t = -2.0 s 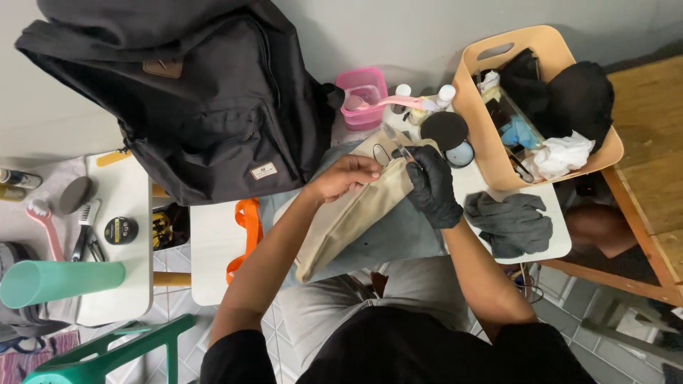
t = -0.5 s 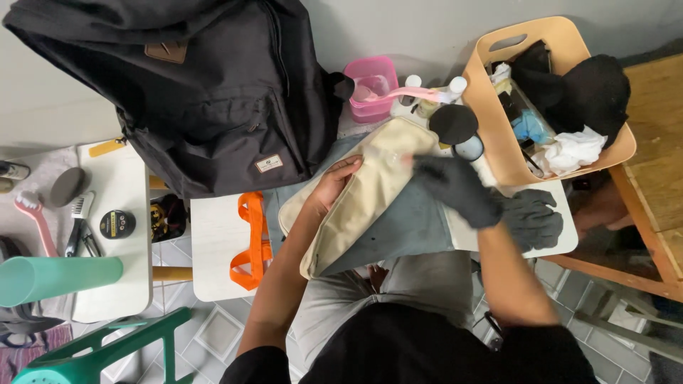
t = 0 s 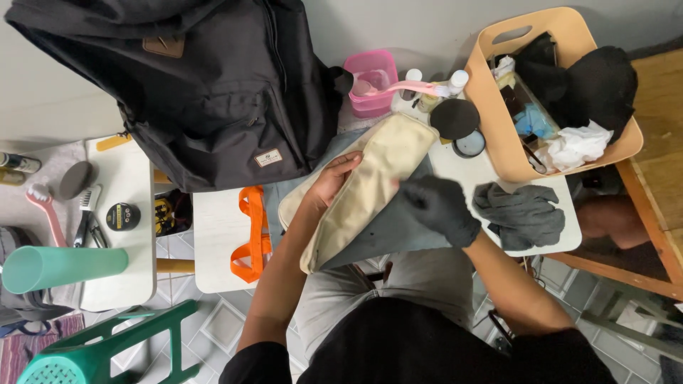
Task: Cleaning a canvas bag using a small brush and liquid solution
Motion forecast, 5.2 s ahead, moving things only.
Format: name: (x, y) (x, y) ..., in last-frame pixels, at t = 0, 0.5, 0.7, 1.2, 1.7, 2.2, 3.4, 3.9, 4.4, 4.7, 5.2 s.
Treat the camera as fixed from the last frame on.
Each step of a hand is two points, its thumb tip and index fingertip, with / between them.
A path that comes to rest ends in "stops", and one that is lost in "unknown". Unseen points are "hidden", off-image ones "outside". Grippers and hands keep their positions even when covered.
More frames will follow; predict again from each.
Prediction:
small clear toothbrush: (391, 181) (389, 187) (390, 176) (387, 171) (393, 166) (396, 151) (411, 102) (382, 78) (411, 119) (400, 165) (394, 161)
left hand: (361, 159)/(370, 156) (361, 161)/(370, 156) (361, 160)/(370, 155) (359, 160)/(368, 156) (354, 155)/(366, 150) (350, 176)/(368, 154) (352, 177)/(371, 155) (353, 176)/(371, 154) (351, 178)/(369, 150) (352, 180)/(372, 150) (348, 175)/(366, 146)
right hand: (401, 198)/(399, 187) (403, 207)/(397, 192) (404, 191)/(398, 179) (400, 189)/(396, 178) (406, 181)/(401, 167) (406, 168)/(403, 155) (421, 118)/(425, 108) (402, 84)/(407, 88) (419, 126)/(427, 132) (411, 183)/(410, 174) (409, 169)/(407, 163)

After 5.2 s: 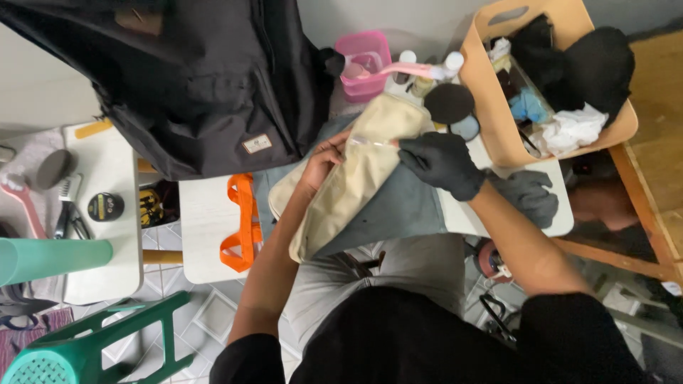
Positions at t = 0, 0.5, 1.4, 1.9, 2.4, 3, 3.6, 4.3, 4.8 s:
small clear toothbrush: (386, 145) (388, 146) (397, 139) (414, 125) (423, 113) (403, 85) (393, 71) (390, 133) (371, 46)
right hand: (402, 153)/(400, 147) (401, 152)/(396, 142) (412, 146)/(411, 133) (420, 138)/(422, 130) (435, 123)/(438, 117) (404, 94)/(409, 87) (405, 79)/(408, 84) (404, 152)/(400, 139) (397, 41)/(405, 44)

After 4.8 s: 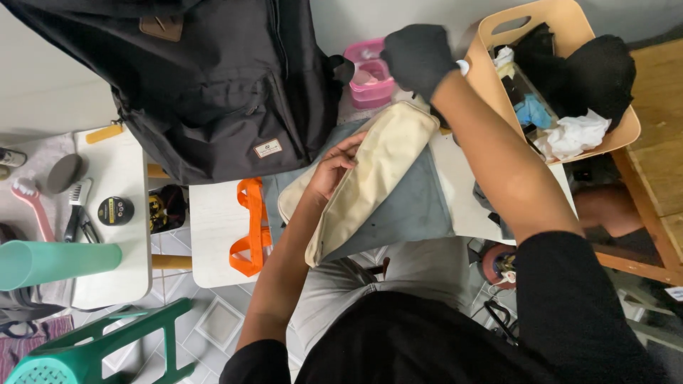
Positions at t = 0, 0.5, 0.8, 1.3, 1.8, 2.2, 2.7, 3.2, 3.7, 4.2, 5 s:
cream canvas zip pouch: (366, 179) (372, 154) (373, 177) (366, 190) (365, 186) (364, 187) (362, 189) (360, 185) (367, 184) (365, 191) (366, 193)
small clear toothbrush: (381, 54) (532, 37) (530, 62) (449, 146) (436, 172) (439, 167) (389, 67) (400, 60) (414, 157) (370, 209) (436, 180)
left hand: (351, 168)/(369, 135) (340, 143)/(361, 98) (322, 135)/(339, 89) (327, 142)/(347, 110) (310, 173)/(331, 151) (307, 178)/(330, 159) (291, 173)/(317, 156) (291, 151)/(318, 135) (302, 150)/(330, 140) (265, 195)/(305, 195) (288, 203)/(295, 187)
right hand: (406, 50)/(414, 53) (558, 44)/(521, 48) (570, 87)/(527, 83) (460, 161)/(460, 145) (440, 190)/(435, 172) (446, 190)/(440, 169) (396, 70)/(400, 65) (419, 73)/(423, 75) (433, 165)/(427, 159) (382, 219)/(375, 209) (451, 194)/(448, 183)

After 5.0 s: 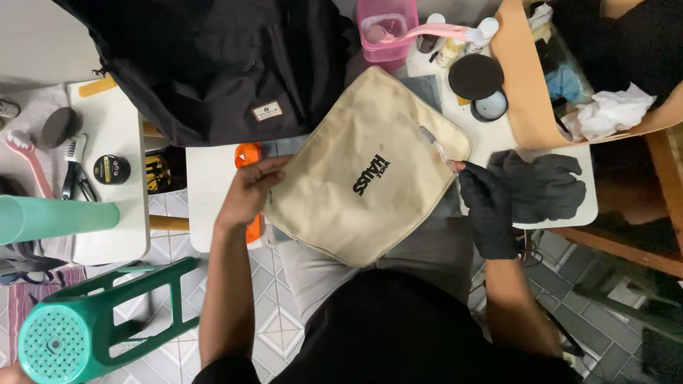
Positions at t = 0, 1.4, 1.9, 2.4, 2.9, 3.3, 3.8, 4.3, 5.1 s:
small clear toothbrush: (446, 158) (393, 144) (358, 172) (402, 89) (389, 19) (333, 172) (315, 173) (317, 164) (313, 147)
left hand: (284, 175)/(292, 157) (329, 203)/(309, 171) (322, 198)/(299, 168) (303, 195)/(276, 167) (290, 202)/(274, 172) (289, 199)/(279, 177) (286, 201)/(281, 181) stops
right hand: (461, 174)/(459, 162) (405, 161)/(397, 143) (365, 186)/(358, 175) (407, 107)/(410, 96) (399, 18)/(402, 17) (348, 179)/(344, 171) (328, 171)/(326, 166) (327, 169)/(324, 161) (325, 152)/(320, 144)

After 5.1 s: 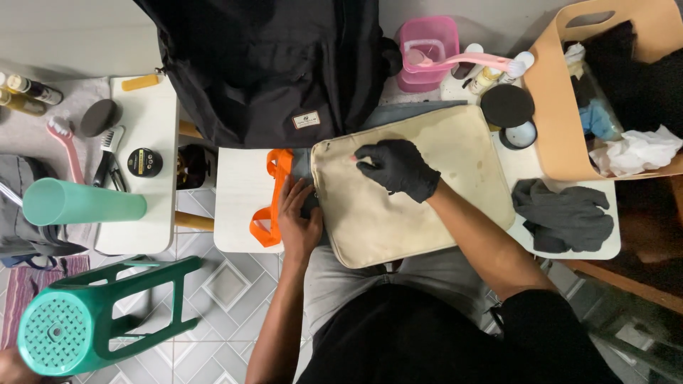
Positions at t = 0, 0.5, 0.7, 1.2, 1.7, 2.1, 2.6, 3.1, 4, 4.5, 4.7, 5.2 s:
small clear toothbrush: (348, 159) (354, 155) (354, 173) (468, 74) (453, 49) (434, 122) (356, 219) (356, 201) (360, 192) (461, 53) (436, 53) (463, 23)
left hand: (315, 210)/(313, 188) (315, 211)/(313, 189) (315, 211)/(313, 188) (315, 213)/(307, 185) (336, 269)/(330, 269) (346, 255)/(352, 245) (340, 256)/(344, 244) (341, 257)/(344, 245) (339, 267)/(345, 243) (357, 270)/(348, 244) (356, 271)/(358, 241) (348, 264)/(357, 235)
right hand: (359, 165)/(355, 156) (366, 163)/(363, 155) (369, 175)/(365, 166) (475, 85)/(478, 70) (463, 60)/(469, 66) (449, 125)/(443, 119) (368, 215)/(366, 211) (368, 202)/(367, 198) (371, 196)/(371, 189) (469, 68)/(474, 64) (456, 55)/(455, 55) (483, 29)/(493, 48)

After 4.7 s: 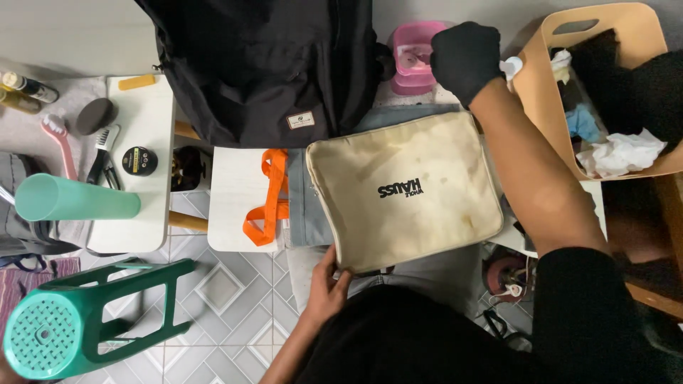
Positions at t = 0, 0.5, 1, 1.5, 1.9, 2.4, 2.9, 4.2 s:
cream canvas zip pouch: (403, 190) (410, 184) (395, 176) (396, 177) (397, 179) (396, 179) (398, 181) (401, 185)
small clear toothbrush: (427, 57) (452, 26) (374, 158) (354, 211) (353, 218) (353, 220) (362, 223) (416, 176)
left hand: (349, 269)/(351, 239) (341, 261)/(349, 233) (312, 227)/(316, 206) (279, 224)/(315, 211) (276, 225)/(317, 207) (272, 225)/(317, 207) (273, 225)/(318, 209) (308, 245)/(354, 217)
right hand: (446, 58)/(445, 58) (470, 32)/(480, 51) (392, 168)/(386, 156) (367, 217)/(363, 214) (362, 219)/(363, 220) (360, 225)/(361, 222) (373, 225)/(372, 219) (428, 187)/(425, 175)

